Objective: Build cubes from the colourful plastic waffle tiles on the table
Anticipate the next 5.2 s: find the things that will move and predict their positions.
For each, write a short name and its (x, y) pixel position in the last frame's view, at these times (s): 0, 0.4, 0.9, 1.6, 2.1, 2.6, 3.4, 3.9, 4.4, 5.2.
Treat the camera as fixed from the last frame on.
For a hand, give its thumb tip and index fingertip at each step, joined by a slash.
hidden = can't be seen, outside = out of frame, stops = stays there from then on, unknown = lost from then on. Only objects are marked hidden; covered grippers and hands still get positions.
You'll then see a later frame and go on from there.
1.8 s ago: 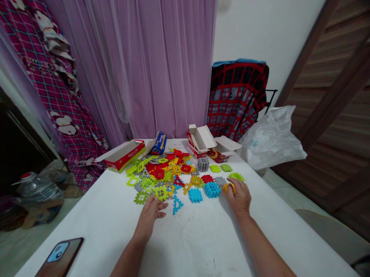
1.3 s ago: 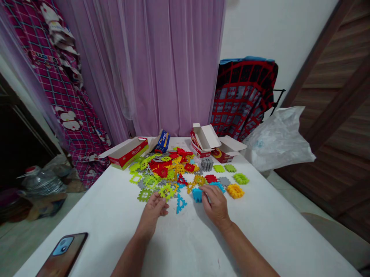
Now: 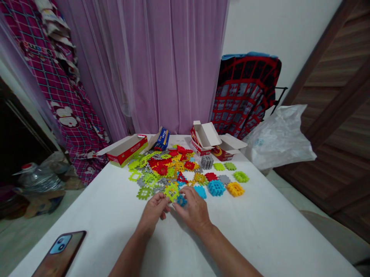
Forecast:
lime green window tile: (172, 192) (173, 192) (196, 178) (242, 174) stops
left hand: (171, 197)/(168, 201) (171, 198)/(168, 201) (169, 195)/(170, 197) (170, 195)/(168, 196) (170, 195)/(168, 196) (170, 195)/(168, 197) (170, 195)/(168, 197) (170, 195)/(168, 197) (170, 196)/(167, 197) (149, 185)/(148, 180)
right hand: (178, 202)/(178, 193) (177, 202)/(178, 192) (200, 184)/(204, 176) (244, 177)/(248, 176) (243, 179)/(247, 177) (242, 179)/(246, 177) (242, 180)/(247, 176) (241, 181)/(248, 175) (241, 181)/(248, 175) (262, 183)/(264, 181)

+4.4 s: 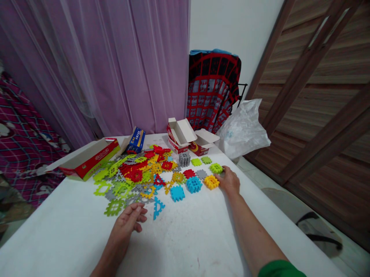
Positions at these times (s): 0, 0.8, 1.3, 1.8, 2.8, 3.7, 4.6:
lime green open frame tile: (121, 189) (121, 189) (121, 189) (115, 190) (153, 202) (151, 204) (149, 206)
left hand: (143, 207)/(142, 206) (120, 198)/(119, 192) (112, 195)/(109, 188) (108, 195)/(109, 192) (148, 208)/(149, 193) (144, 198)/(145, 205) (145, 198)/(149, 197)
right hand: (216, 174)/(222, 167) (233, 172)/(235, 171) (230, 173)/(232, 171) (231, 175)/(231, 171) (160, 208)/(155, 194) (163, 206)/(156, 196) (155, 214)/(152, 204)

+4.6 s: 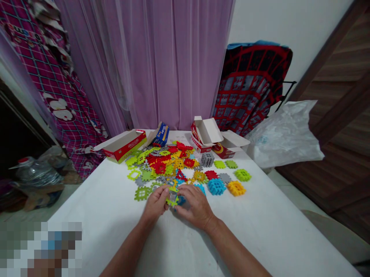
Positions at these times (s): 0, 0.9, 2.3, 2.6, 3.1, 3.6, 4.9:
lime green open frame tile: (172, 196) (254, 167) (243, 173) stops
right hand: (177, 204)/(176, 195) (251, 170)/(259, 171) (245, 177)/(252, 175) stops

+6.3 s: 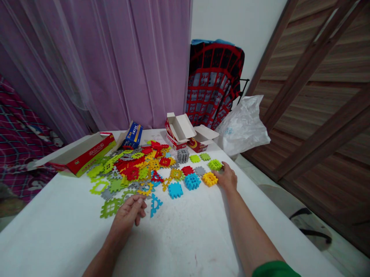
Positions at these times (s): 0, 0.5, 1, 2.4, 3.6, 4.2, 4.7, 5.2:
solid lime green tile: hidden hidden hidden hidden (123, 183) (128, 199) (140, 204) (139, 206)
left hand: (144, 199)/(145, 199) (144, 198)/(143, 203) (139, 195)/(144, 204) (126, 186)/(128, 180) (121, 189)/(118, 185) (123, 203)/(123, 204) (130, 207)/(133, 212) (131, 206)/(133, 216)
right hand: (213, 171)/(221, 162) (228, 166)/(229, 165) (203, 169)/(203, 163) (181, 167)/(178, 165) (147, 232)/(142, 217) (158, 189)/(155, 182) (147, 197)/(145, 192) (142, 211)/(141, 196)

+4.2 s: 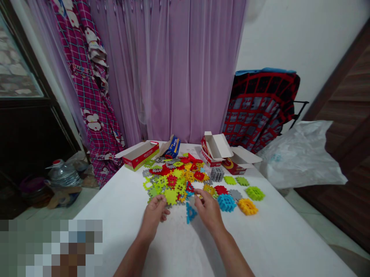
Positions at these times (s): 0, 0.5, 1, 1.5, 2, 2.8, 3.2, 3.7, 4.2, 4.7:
solid lime green tile: (171, 196) (179, 204) (178, 205) (178, 207) (179, 208) (177, 201) (192, 193) (231, 179) stops
left hand: (168, 197)/(165, 199) (173, 203)/(172, 209) (173, 202)/(172, 212) (173, 203)/(171, 212) (175, 204)/(173, 213) (174, 204)/(171, 209) (171, 201)/(173, 206) (175, 205)/(174, 207) stops
right hand: (195, 196)/(192, 189) (185, 199)/(183, 196) (181, 210)/(180, 198) (180, 218)/(179, 200) (182, 216)/(180, 199) (178, 212)/(181, 198) (195, 200)/(199, 192) (232, 180)/(240, 179) (229, 181)/(236, 180) (242, 185)/(236, 186)

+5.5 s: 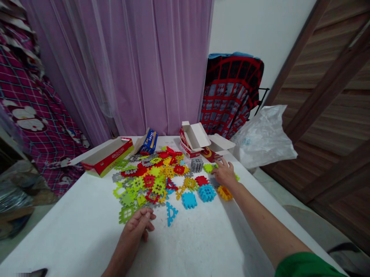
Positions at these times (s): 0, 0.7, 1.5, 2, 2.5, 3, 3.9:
lime green window tile: (159, 185) (159, 185) (159, 185) (159, 185) (155, 186) (167, 198) (105, 154)
left hand: (153, 212)/(152, 213) (152, 212)/(152, 212) (147, 212)/(151, 216) (155, 196)/(158, 192) (147, 190)/(151, 188) (163, 197)/(159, 200) (124, 161)/(114, 153)
right hand: (217, 173)/(212, 174) (216, 172)/(210, 173) (195, 186)/(188, 183) (201, 185)/(194, 182) (197, 188)/(189, 185) (175, 198)/(170, 197) (192, 190)/(185, 189)

